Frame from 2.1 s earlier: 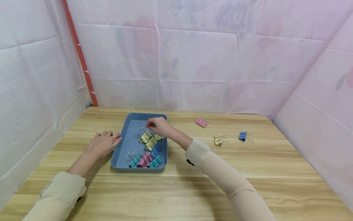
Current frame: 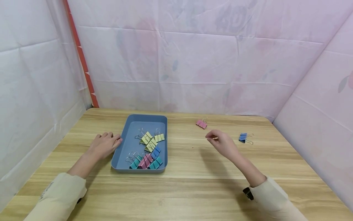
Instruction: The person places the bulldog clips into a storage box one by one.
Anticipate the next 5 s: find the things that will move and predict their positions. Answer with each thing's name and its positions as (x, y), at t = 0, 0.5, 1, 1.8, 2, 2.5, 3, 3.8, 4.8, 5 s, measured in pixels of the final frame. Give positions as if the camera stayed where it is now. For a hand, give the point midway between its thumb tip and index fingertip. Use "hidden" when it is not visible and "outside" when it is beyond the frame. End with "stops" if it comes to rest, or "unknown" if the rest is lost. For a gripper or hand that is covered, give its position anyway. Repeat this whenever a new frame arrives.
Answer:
yellow bulldog clip: hidden (218, 141) (218, 141) (217, 142) (217, 142) (216, 142) (216, 143) (214, 141) (209, 139) (207, 137)
right hand: (213, 140) (229, 148) (231, 146) (226, 144) (227, 145) (225, 144) (225, 144) (223, 142) (218, 139) (217, 137)

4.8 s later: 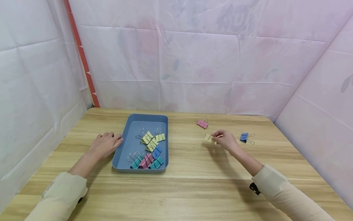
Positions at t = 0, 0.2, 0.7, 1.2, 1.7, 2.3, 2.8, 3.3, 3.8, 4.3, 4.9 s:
yellow bulldog clip: (210, 139) (208, 137) (204, 136) (198, 136) (192, 136) (185, 136) (181, 136) (177, 136) (174, 136) (170, 138) (163, 139)
right hand: (219, 139) (218, 137) (214, 137) (208, 136) (201, 137) (194, 136) (190, 136) (186, 137) (183, 137) (178, 137) (171, 138)

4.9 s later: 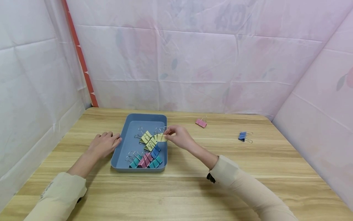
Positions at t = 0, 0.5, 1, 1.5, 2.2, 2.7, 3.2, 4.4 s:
right hand: (169, 138) (166, 137) (165, 136) (163, 139) (167, 137) (168, 136) (175, 133) unknown

